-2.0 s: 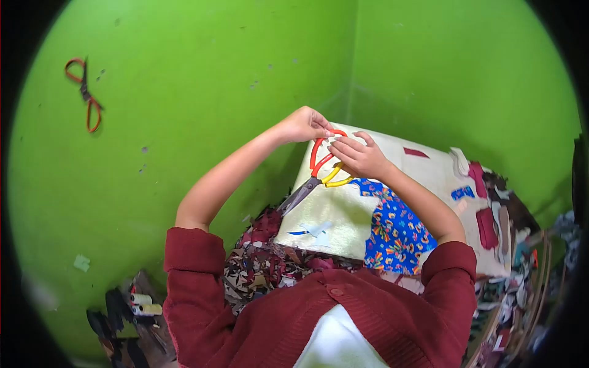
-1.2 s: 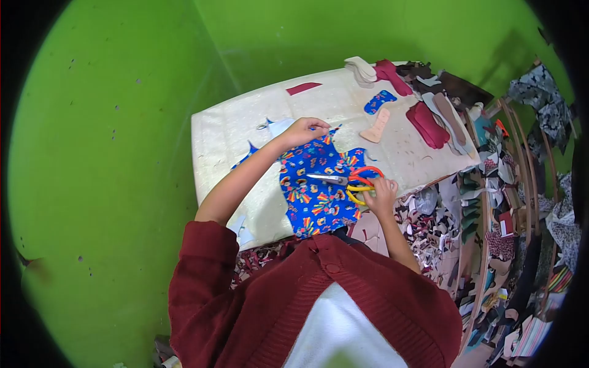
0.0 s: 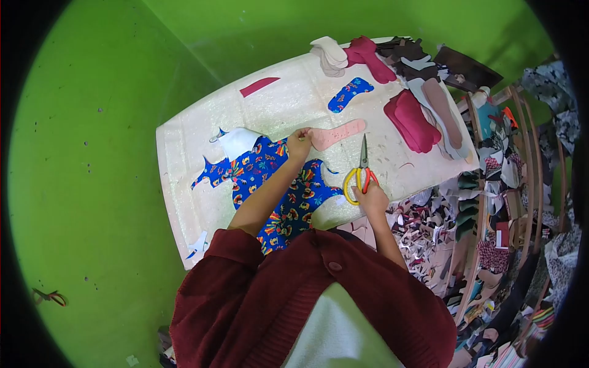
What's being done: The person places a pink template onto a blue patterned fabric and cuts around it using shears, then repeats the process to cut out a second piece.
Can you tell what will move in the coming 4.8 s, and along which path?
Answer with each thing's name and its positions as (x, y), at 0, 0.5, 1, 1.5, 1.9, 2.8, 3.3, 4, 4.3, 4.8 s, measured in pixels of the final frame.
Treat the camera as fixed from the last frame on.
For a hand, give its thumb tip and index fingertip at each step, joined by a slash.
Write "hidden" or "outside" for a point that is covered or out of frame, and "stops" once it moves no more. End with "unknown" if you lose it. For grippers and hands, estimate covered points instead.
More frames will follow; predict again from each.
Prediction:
shears with red and yellow handles: (363, 168) (356, 166) (346, 183) stops
pink sock-shaped template: (335, 134) (275, 174) (255, 220) (253, 214) (237, 205) (269, 215) (270, 210) (245, 216) (249, 212) (271, 222)
large blue patterned fabric: (276, 189) (276, 189) (276, 189) (274, 191) (276, 190) (267, 187) (262, 188) (262, 186) (254, 192) (260, 192)
left hand: (311, 132)/(310, 129) (255, 151)/(255, 146) (246, 190)/(248, 185) (219, 185)/(220, 175) (220, 180)/(223, 175) (210, 215)/(211, 198) (195, 178)/(195, 179) (201, 206)/(192, 194) (218, 237)/(222, 225) (215, 233)/(223, 220)
right hand: (355, 188)/(369, 190) (334, 177)/(340, 174) (266, 216)/(269, 212) (264, 218)/(265, 212) (230, 225)/(246, 206) (290, 233)/(274, 220) (283, 224)/(274, 210) (256, 223)/(251, 215) (251, 230)/(254, 215) (265, 255)/(275, 221)

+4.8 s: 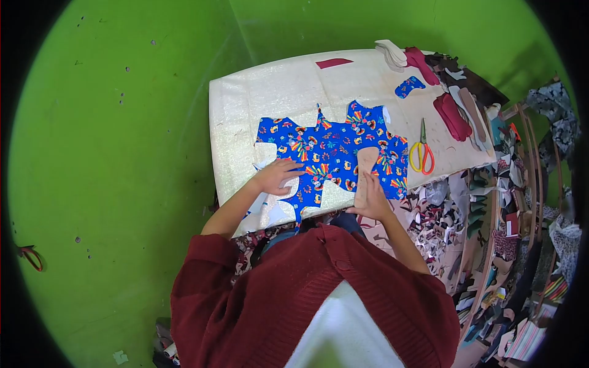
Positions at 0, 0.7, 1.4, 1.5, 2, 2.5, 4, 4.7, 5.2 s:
pink sock-shaped template: (365, 171) (357, 162) (409, 90) (408, 77) (361, 60) (361, 44) (323, 160) (311, 168) (359, 153)
large blue patterned fabric: (337, 152) (340, 152) (330, 88) (323, 79) (306, 74) (313, 94) (336, 139) (327, 150) (326, 158)
left hand: (288, 187)/(304, 171) (306, 169)/(320, 167) (300, 69)/(303, 65) (286, 52)/(289, 47) (298, 44)/(298, 44) (274, 60)/(282, 57) (288, 154)/(279, 145) (289, 168)/(280, 169) (301, 139)/(297, 123)
right hand: (351, 210)/(367, 172) (346, 190)/(359, 166) (401, 122)/(413, 98) (408, 110)/(413, 85) (344, 105)/(360, 75) (360, 71)/(365, 66) (327, 176)/(328, 164) (322, 181)/(318, 170) (356, 174)/(354, 165)

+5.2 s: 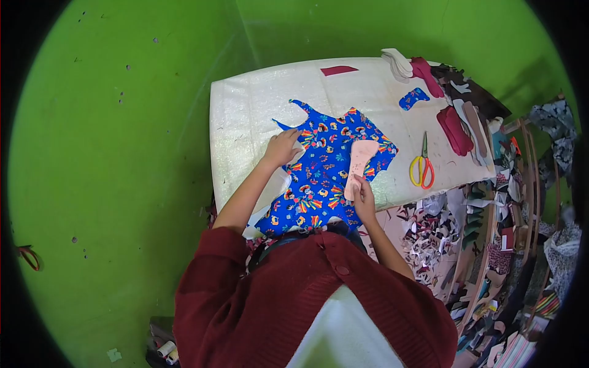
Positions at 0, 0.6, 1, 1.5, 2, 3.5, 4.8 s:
pink sock-shaped template: (359, 167) (358, 137) (348, 129) (324, 160) (325, 170) (307, 167) (310, 170)
large blue patterned fabric: (325, 170) (331, 158) (332, 159) (329, 153) (309, 156) (311, 155) (318, 158)
left hand: (301, 149)/(298, 132) (290, 139)/(283, 136) (290, 165)/(281, 169) (274, 137)/(268, 139) (264, 177)/(255, 175) (272, 143)/(261, 135) (322, 191)/(303, 161)
right hand: (354, 188)/(353, 178) (356, 167)/(358, 147) (363, 147)/(355, 137) (333, 179)/(331, 169) (345, 182)/(338, 175) (320, 192)/(320, 170) (339, 201)/(343, 185)

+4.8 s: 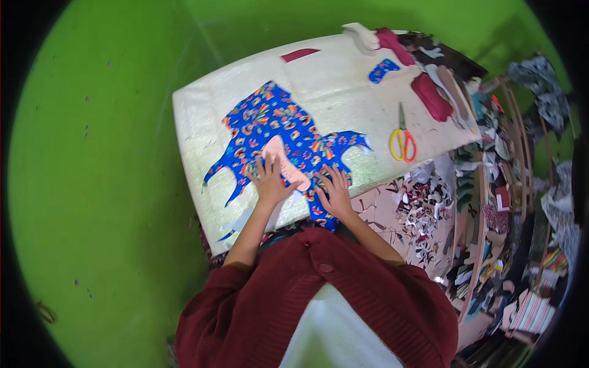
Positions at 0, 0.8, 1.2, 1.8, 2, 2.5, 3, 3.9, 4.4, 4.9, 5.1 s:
shears with red and yellow handles: (402, 132) (406, 132) (402, 131) (345, 187) (338, 200) (344, 226) (319, 229) (301, 226) (306, 229) stops
left hand: (300, 183)/(275, 156) (303, 188)/(275, 157) (305, 187)/(276, 158) (302, 187)/(294, 173) (301, 186)/(293, 172) (291, 199)/(296, 171) (263, 198)/(292, 176) (273, 182)/(290, 175) (265, 179)/(289, 176) (278, 181)/(294, 175) (277, 180)/(293, 173)
right hand: (319, 190)/(321, 174) (400, 143)/(411, 139) (396, 138)/(407, 140) (346, 201)/(340, 194) (340, 209)/(335, 206) (346, 231)/(342, 231) (320, 238)/(313, 236) (300, 234)/(295, 232) (305, 237)/(296, 240) (309, 233)/(299, 236) (308, 233)/(297, 235)

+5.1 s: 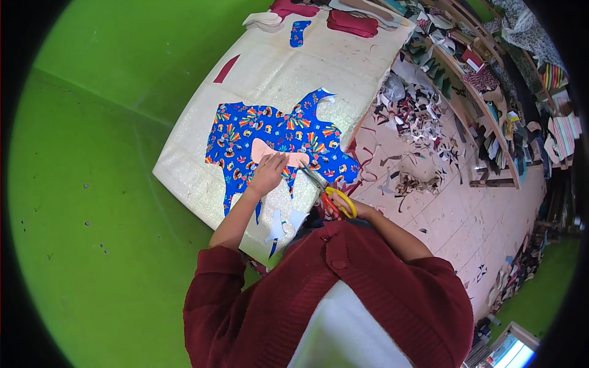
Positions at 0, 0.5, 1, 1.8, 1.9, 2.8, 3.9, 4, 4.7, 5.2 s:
shears with red and yellow handles: (327, 189) (330, 197) (326, 201) (309, 192) (308, 191) (302, 186) (302, 185) (302, 186) (309, 181) (312, 179)
left hand: (279, 172)/(287, 157) (282, 167)/(289, 155) (281, 167)/(287, 157) (286, 170)/(298, 156) stops
right hand: (333, 193)/(327, 203) (338, 200)/(329, 213) (333, 205)/(321, 219) (318, 190)/(303, 204) (317, 189)/(302, 203) (312, 185)/(296, 196) (310, 185)/(297, 194) (310, 184)/(297, 193) (319, 176)/(305, 192) (321, 176)/(308, 194)

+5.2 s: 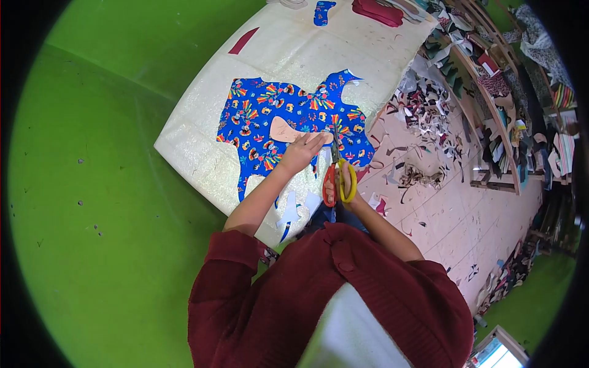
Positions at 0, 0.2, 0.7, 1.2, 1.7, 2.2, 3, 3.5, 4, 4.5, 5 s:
shears with red and yellow handles: (337, 163) (338, 161) (344, 165) (344, 158) (344, 154) (346, 156) (351, 148) (353, 143) (353, 139) (346, 133) (348, 134)
right hand: (347, 161)/(331, 178) (348, 158)/(332, 171) (351, 164)/(339, 181) (356, 154)/(342, 178) (358, 147)/(350, 176) (355, 152)/(345, 175) (362, 140)/(363, 167) (362, 134)/(359, 157) (364, 128)/(363, 149) (353, 121)/(353, 144) (356, 124)/(359, 144)

